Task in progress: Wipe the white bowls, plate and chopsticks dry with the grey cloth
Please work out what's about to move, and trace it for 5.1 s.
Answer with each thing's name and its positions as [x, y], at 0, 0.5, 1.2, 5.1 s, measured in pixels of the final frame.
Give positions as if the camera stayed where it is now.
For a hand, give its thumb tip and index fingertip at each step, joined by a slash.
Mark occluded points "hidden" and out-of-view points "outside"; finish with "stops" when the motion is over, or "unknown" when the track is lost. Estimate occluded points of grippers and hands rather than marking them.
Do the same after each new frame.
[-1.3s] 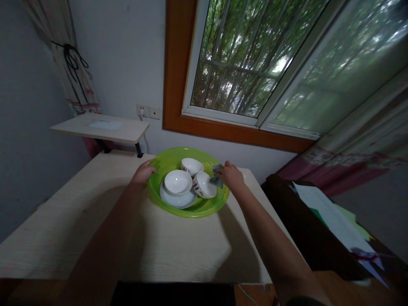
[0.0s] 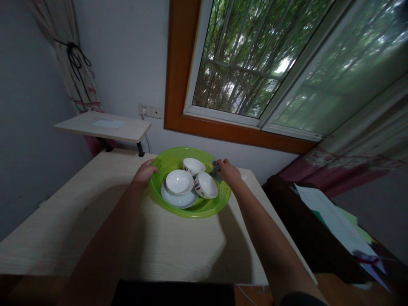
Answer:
grey cloth: [216, 169] [216, 169] [221, 177] [177, 206]
left hand: [160, 170]/[161, 161] [160, 170]/[161, 161] [159, 171]/[162, 162] [164, 161]/[162, 163]
right hand: [218, 171]/[218, 164] [219, 170]/[218, 164] [223, 183]/[222, 182] [167, 196]/[164, 200]

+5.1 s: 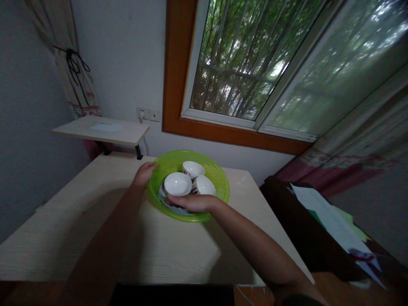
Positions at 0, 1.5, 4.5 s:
right hand: [165, 198]/[162, 203] [167, 213]/[175, 219] unknown

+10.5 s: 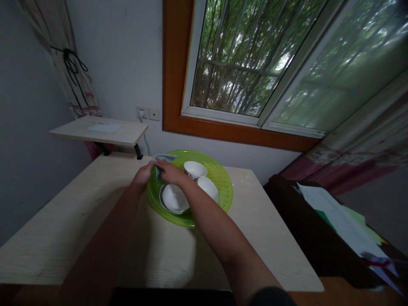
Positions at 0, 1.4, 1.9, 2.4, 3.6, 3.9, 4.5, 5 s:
grey cloth: [162, 162] [154, 176] [170, 207] [211, 206] [219, 183] [221, 179] [218, 176] [214, 197]
left hand: [155, 161]/[159, 165] [152, 157]/[157, 167] [161, 172]/[162, 168] [158, 174]/[161, 170] stops
right hand: [163, 174]/[153, 162] [155, 186]/[146, 172] [176, 211]/[172, 216] [209, 204]/[218, 211] unknown

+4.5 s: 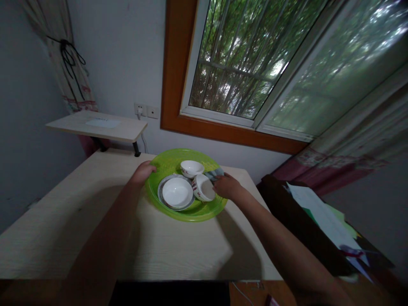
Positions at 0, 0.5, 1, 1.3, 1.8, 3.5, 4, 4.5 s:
grey cloth: [215, 175] [211, 194] [214, 219] [204, 220] [182, 211] [154, 179] [158, 171] [158, 171]
left hand: [156, 172]/[160, 167] [156, 172]/[159, 168] [156, 172]/[159, 168] [157, 172]/[160, 168] [157, 172]/[160, 168] [159, 159]/[161, 165] stops
right hand: [214, 187]/[216, 189] [209, 203]/[217, 206] [197, 211]/[208, 218] [189, 216]/[192, 222] [170, 206]/[164, 208] [154, 185]/[158, 173] [155, 178]/[157, 176] [153, 177]/[153, 175]

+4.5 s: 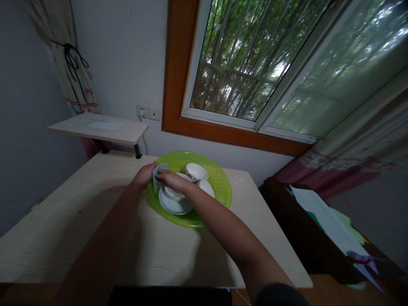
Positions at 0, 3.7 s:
grey cloth: [159, 173] [169, 163]
right hand: [154, 179]/[154, 178] [166, 154]/[161, 160]

